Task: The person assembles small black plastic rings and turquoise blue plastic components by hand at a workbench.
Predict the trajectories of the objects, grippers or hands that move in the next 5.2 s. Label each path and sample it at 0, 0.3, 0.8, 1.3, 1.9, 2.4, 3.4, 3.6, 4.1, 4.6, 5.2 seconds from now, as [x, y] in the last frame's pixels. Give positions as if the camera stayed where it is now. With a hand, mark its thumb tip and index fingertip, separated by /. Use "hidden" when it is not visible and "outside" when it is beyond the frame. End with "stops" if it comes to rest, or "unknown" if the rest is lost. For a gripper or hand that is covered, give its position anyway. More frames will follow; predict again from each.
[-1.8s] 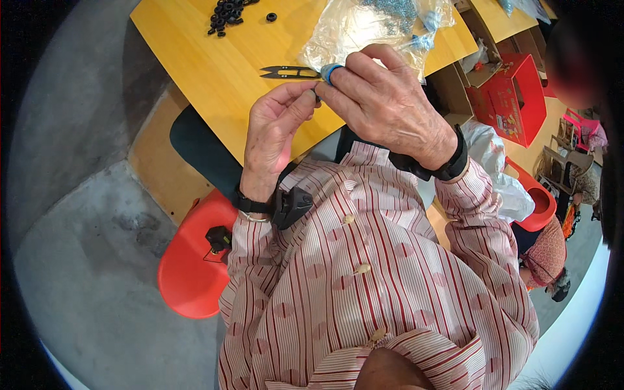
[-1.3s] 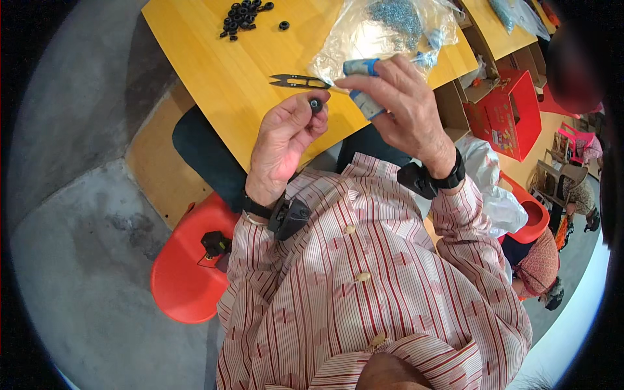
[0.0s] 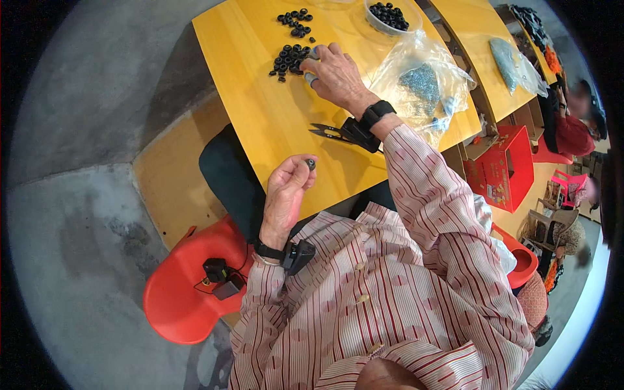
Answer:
black plastic ring: [310, 164] [308, 164] [286, 146] [301, 132] [316, 130] [337, 142] [346, 147] [346, 146] [346, 150] [349, 154] [355, 161]
small black plastic plunger: hidden hidden hidden hidden [325, 137] [354, 138] hidden hidden [347, 144] [349, 144] [358, 151]
left hand: [303, 163]/[315, 159] [301, 163]/[312, 159] [282, 149]/[289, 140] [299, 138]/[297, 124] [315, 138]/[312, 119] [332, 147]/[338, 134] [345, 154]/[346, 140] [345, 153]/[346, 141] [340, 153]/[346, 144] [338, 147]/[350, 145] [348, 153]/[355, 156]
right hand: [317, 80]/[304, 68] [315, 79]/[302, 69] [321, 100]/[313, 93] [332, 157]/[327, 145] [343, 157]/[335, 141] [367, 144]/[370, 127] [363, 151]/[365, 135] [362, 154]/[362, 139] [367, 165]/[355, 140] [367, 167]/[349, 125] [364, 172]/[351, 135]

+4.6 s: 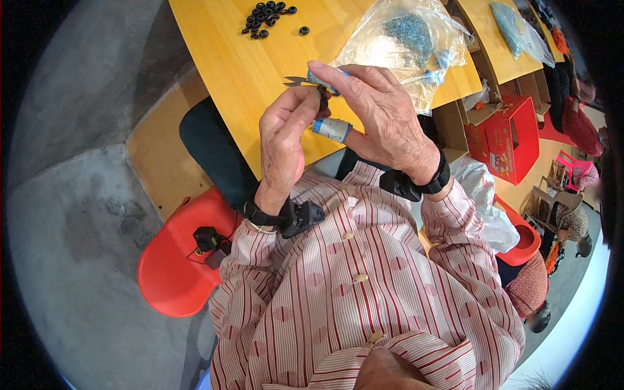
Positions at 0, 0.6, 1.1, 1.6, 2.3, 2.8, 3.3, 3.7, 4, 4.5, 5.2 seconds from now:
black plastic ring: [323, 102] [331, 110] [334, 110] [334, 119] [334, 113] [331, 127] [335, 121] [342, 124] [358, 123] hidden hidden
small black plastic plunger: [323, 91] [334, 99] [336, 99] [336, 101] [337, 103] [337, 108] [337, 112] [350, 114] [361, 115] hidden hidden
left hand: [309, 94]/[325, 92] [321, 100]/[331, 105] [317, 106]/[328, 107] [324, 114]/[330, 115] [326, 122]/[320, 89] [341, 155]/[335, 98] [346, 149]/[336, 99] [348, 147]/[345, 102] [364, 144]/[364, 100] [295, 124]/[300, 108] [278, 124]/[281, 110]
right hand: [346, 117]/[314, 66] [344, 123]/[319, 78] [338, 121]/[330, 75] [351, 135]/[322, 94] [342, 132]/[324, 97] [349, 147]/[324, 117] [342, 141]/[333, 98] [350, 139]/[336, 107] [363, 138]/[360, 105] [460, 129]/[471, 109] [459, 135]/[466, 120]

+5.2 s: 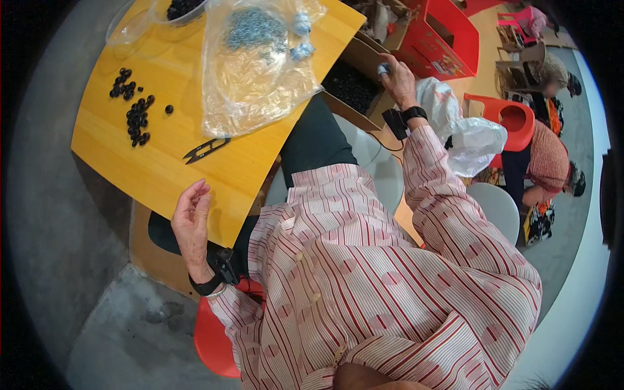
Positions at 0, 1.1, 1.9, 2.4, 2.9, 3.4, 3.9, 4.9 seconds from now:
black plastic ring: [169, 109] [169, 109] [170, 118] [196, 167] [195, 179] [187, 184] [186, 185] [196, 171]
left hand: [206, 195]/[202, 181] [184, 149]/[181, 150] [181, 115]/[174, 112] [192, 164]/[199, 159] [191, 176]/[200, 173] [186, 181]/[196, 162] [192, 181]/[199, 165] [200, 166]/[201, 157]
right hand: [385, 73]/[382, 55] [345, 89]/[327, 74] [340, 100]/[320, 86] [286, 102]/[256, 100] [258, 117]/[234, 119] [248, 119]/[232, 110] [235, 139]/[225, 127] [234, 167]/[221, 161]

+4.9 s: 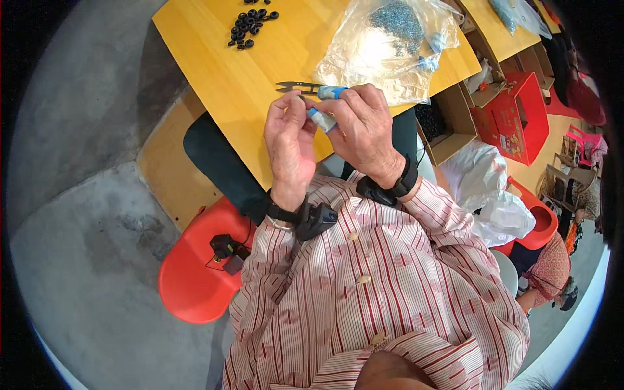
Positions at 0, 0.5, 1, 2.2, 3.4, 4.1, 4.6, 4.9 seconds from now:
black plastic ring: [301, 99] [299, 98] [297, 97] [297, 99] [314, 122] [314, 128] stops
left hand: [295, 99]/[297, 93] [293, 101]/[298, 95] [296, 99]/[291, 93] [301, 98]/[294, 93] [322, 132]/[314, 111] [319, 136]/[311, 117] [316, 136]/[311, 116] [313, 139]/[310, 121]
right hand: [328, 119]/[325, 106] [324, 125]/[315, 110] [321, 128]/[318, 115] [323, 127]/[320, 114] [337, 125]/[338, 108] [337, 129]/[334, 112] [344, 137]/[331, 120] [351, 137]/[319, 124]

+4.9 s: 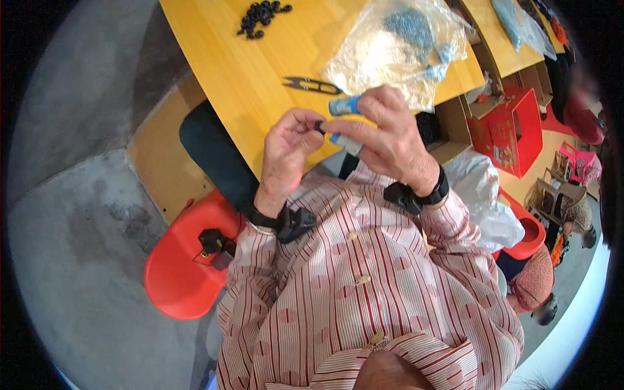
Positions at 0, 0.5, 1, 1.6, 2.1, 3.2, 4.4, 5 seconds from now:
black plastic ring: [320, 127] [299, 126] [287, 126] [272, 119] [280, 104] [298, 106] [324, 116] [324, 114]
small black plastic plunger: hidden outside outside hidden hidden [316, 116] [334, 118] [334, 111]
left hand: [320, 138]/[318, 119] [304, 138]/[297, 120] [293, 135]/[285, 120] [277, 127]/[269, 113] [286, 109]/[274, 98] [303, 113]/[294, 94] [321, 121]/[324, 102] [321, 122]/[322, 106]
right hand: [359, 139]/[330, 123] [329, 105]/[312, 92] outside outside [319, 120]/[317, 109] [327, 123]/[326, 104] [361, 118]/[345, 104] [346, 114]/[345, 99]

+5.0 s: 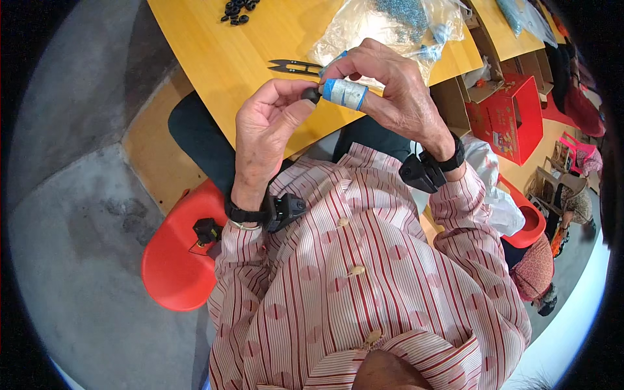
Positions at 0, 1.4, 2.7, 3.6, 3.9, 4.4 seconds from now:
black plastic ring: [310, 95] [313, 94] [320, 104] hidden hidden [329, 111]
small black plastic plunger: [320, 91] [313, 85] [322, 92] hidden hidden [330, 102]
left hand: [307, 103]/[309, 86] [308, 97]/[316, 87] [337, 139]/[316, 62] [341, 147]/[325, 84] [346, 146]/[325, 90] [348, 144]/[324, 82]
right hand: [333, 94]/[332, 78] [341, 108]/[305, 61] [331, 115]/[321, 78] [328, 136]/[328, 116] [326, 140]/[329, 117] [333, 126]/[330, 85]

